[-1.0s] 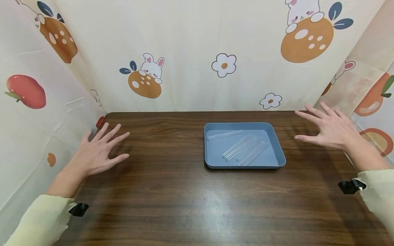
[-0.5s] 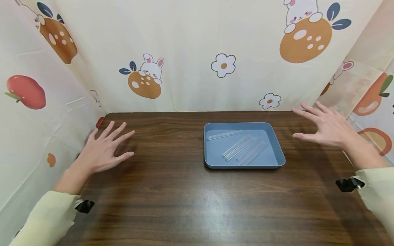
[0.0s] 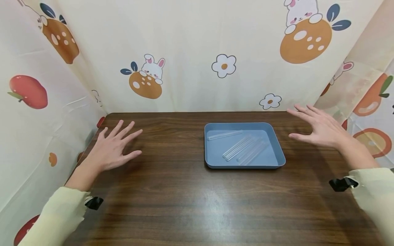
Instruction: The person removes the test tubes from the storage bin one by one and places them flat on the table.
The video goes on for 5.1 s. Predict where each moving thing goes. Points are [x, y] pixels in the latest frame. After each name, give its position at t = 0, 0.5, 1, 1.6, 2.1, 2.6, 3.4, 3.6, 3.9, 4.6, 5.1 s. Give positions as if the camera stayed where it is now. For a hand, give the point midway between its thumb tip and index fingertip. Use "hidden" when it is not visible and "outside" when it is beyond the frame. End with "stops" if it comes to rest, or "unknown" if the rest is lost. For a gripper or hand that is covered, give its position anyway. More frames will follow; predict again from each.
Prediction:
left hand: [140, 141] [148, 139] [157, 136] [168, 134] [174, 135] [176, 135] [186, 132] [190, 132] [199, 132] [214, 132] [224, 132]
right hand: [290, 123] [287, 125] [282, 128] [278, 132] [276, 135] stops

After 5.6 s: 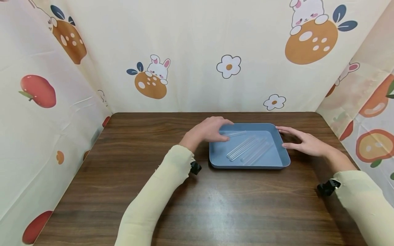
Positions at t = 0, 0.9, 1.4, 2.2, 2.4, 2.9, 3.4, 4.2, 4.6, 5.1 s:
left hand: [232, 131] [232, 133] [231, 135] [228, 138] [226, 138] [227, 140] [227, 140] [233, 136] [230, 135] [223, 132]

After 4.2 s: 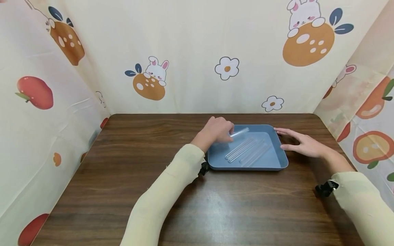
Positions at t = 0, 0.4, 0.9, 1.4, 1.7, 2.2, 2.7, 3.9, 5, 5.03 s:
clear glass test tube: [233, 135] [230, 134] [224, 131] [210, 126] [202, 125] [186, 126] [170, 125] [147, 131] [146, 141] [146, 141]
left hand: [232, 137] [228, 136] [221, 133] [207, 129] [198, 127] [184, 127] [167, 125] [146, 130] [144, 143] [144, 144]

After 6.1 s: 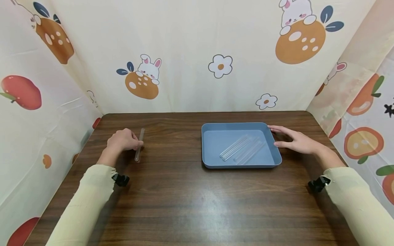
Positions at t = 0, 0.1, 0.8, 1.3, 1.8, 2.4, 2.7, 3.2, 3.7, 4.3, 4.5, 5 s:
left hand: [137, 146] [137, 146] [137, 145] [137, 144] [135, 139] [141, 136] [146, 134] [158, 133] [169, 131] [182, 129] [186, 128] [199, 126]

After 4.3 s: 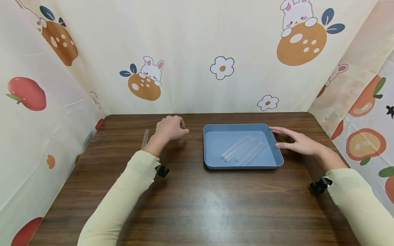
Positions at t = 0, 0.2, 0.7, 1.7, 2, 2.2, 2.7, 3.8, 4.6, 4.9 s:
left hand: [184, 130] [188, 129] [201, 127] [226, 128] [232, 132] [234, 133] [237, 137] [238, 142] stops

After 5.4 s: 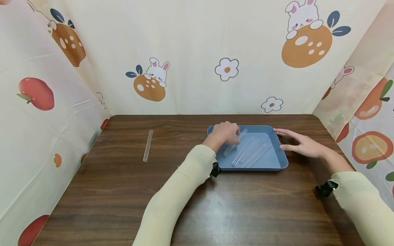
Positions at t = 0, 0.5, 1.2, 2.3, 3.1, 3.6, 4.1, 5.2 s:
clear glass test tube: [236, 142] [234, 141] [225, 137] [200, 132] [180, 133] [171, 134] [168, 138] [165, 144]
left hand: [240, 139] [238, 137] [228, 133] [202, 128] [181, 128] [172, 130] [168, 134] [164, 143]

